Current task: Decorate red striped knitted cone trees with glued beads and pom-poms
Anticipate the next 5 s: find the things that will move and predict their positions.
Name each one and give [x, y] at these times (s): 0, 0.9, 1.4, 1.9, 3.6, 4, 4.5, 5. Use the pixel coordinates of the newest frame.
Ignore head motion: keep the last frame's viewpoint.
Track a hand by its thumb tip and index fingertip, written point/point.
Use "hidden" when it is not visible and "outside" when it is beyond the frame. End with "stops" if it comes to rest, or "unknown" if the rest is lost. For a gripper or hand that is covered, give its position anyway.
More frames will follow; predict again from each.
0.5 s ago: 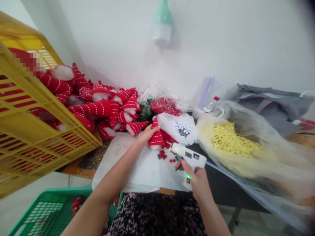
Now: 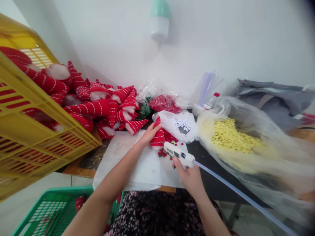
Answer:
white hot glue gun: [181, 156] [180, 157] hidden hidden [181, 154] [186, 153] stops

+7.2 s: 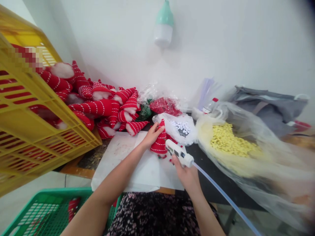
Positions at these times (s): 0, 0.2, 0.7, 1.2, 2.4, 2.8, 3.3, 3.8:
right hand: [173, 155]/[171, 155] [172, 154]/[171, 158] [172, 155]/[170, 155] [178, 154]/[175, 156] [179, 152]/[177, 160] [176, 153]/[173, 159] [175, 153]/[172, 156] [174, 153]/[173, 160]

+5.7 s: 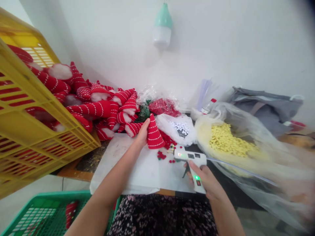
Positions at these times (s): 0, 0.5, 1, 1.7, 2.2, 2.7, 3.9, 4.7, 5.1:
red striped knitted cone tree: [154, 135] [154, 136] [157, 138] [158, 140] [158, 141] [159, 141] [158, 142] [156, 139] [157, 140]
white hot glue gun: [192, 160] [186, 171] stops
left hand: [151, 118]/[154, 123] [152, 119]/[154, 122] [156, 121]/[157, 124] [158, 123]/[158, 126] stops
right hand: [187, 159]/[184, 167] [189, 162]/[197, 172] [177, 150]/[174, 151] [165, 142]/[163, 143] [158, 141]/[153, 140] [167, 133]/[164, 131] [168, 131]/[165, 132] [168, 140]/[167, 139] [161, 137]/[160, 136]

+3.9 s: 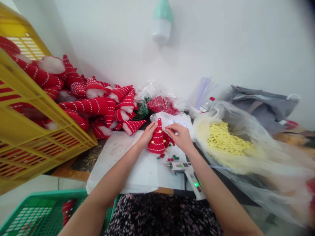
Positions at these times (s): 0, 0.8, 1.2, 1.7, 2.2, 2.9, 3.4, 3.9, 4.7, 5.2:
small green pom-pom: hidden hidden hidden hidden hidden hidden [161, 126] [161, 127] [155, 124] hidden
right hand: [166, 130]/[164, 130] [166, 139]/[165, 138] [160, 136]/[159, 135] [165, 132]/[165, 131] [175, 149]/[172, 149] [170, 135]/[167, 132] [164, 128]/[161, 125] [168, 133]/[166, 134] [167, 153]/[165, 155] [163, 137]/[160, 138]

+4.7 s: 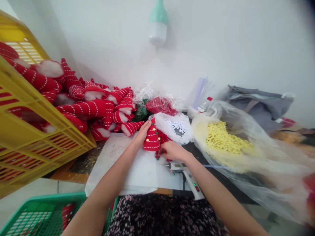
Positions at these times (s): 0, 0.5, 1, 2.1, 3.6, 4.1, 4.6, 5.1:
red striped knitted cone tree: [152, 138] hidden hidden [154, 139] [149, 133] [123, 138] [104, 157] [82, 181]
small yellow pom-pom: [147, 140] hidden hidden [149, 141] [143, 136] [112, 145] [92, 169] [68, 198]
small yellow pom-pom: [154, 129] hidden hidden [156, 131] [147, 123] [113, 126] [89, 149] [61, 176]
small yellow pom-pom: [159, 139] hidden hidden [161, 140] [156, 132] [128, 134] [108, 151] [86, 172]
small green pom-pom: [157, 133] hidden hidden hidden [152, 127] [120, 129] [98, 149] [71, 173]
small green pom-pom: [154, 125] hidden hidden [155, 125] [147, 118] [111, 121] [86, 143] [55, 171]
small white pom-pom: hidden hidden hidden hidden [151, 135] [118, 140] [99, 161] [76, 186]
right hand: [166, 154]/[164, 156] [162, 137]/[158, 139] [156, 137]/[153, 139] [211, 136]/[208, 137] [171, 140]/[167, 137] [149, 152]/[147, 138] [128, 170]/[130, 163] [116, 166]/[116, 165]

